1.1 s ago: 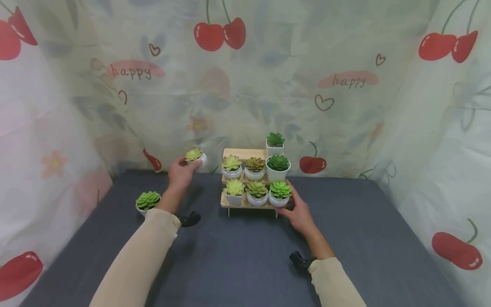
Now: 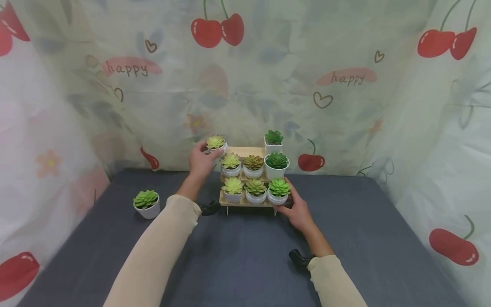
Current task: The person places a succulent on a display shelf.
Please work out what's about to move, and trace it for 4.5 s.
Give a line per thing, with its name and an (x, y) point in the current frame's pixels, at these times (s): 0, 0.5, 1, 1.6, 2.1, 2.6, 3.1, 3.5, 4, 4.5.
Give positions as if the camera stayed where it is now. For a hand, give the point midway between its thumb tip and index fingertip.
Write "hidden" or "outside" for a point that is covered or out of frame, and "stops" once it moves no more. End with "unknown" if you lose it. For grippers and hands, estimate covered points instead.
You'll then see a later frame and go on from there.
pale green succulent in round ribbed white pot: (217, 146) (222, 144) (226, 142) (232, 142) (241, 143) (247, 143) stops
left hand: (218, 146) (220, 145) (222, 145) (228, 146) (237, 147) (244, 151) (246, 151) (237, 153) (226, 170) (211, 191)

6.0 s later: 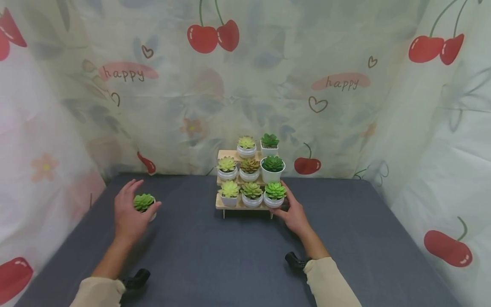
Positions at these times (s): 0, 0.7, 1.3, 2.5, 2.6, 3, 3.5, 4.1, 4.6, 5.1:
bright green succulent in tapered white pot: (144, 206) (144, 206) (142, 208) (154, 193) (155, 190) (161, 183) (171, 175) (183, 163) (196, 150) (210, 144)
left hand: (155, 191) (144, 201) (145, 205) (155, 190) (157, 188) (162, 180) (173, 172) (185, 161) (199, 148) (211, 142)

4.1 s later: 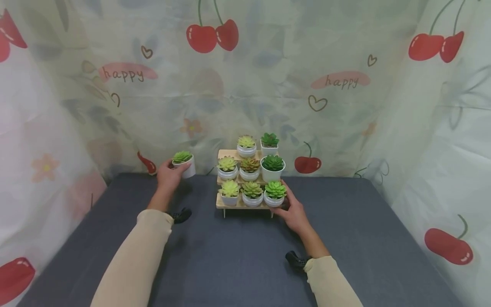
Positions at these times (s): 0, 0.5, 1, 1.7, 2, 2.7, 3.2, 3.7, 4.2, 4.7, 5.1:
bright green succulent in tapered white pot: (183, 163) (196, 149) (210, 143) (221, 143) (223, 143) (227, 142) stops
left hand: (185, 161) (199, 148) (211, 141) (220, 142) (219, 143) (222, 144) (219, 146) (213, 163) (212, 180) (219, 189) (226, 192)

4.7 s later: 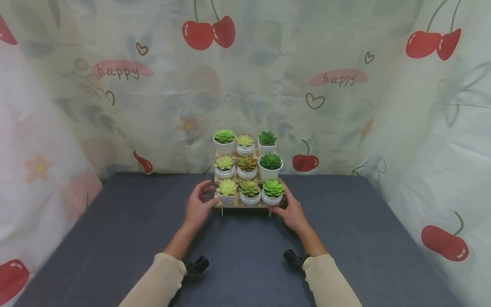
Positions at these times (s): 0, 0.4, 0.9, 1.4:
left hand: (216, 188) (224, 191) stops

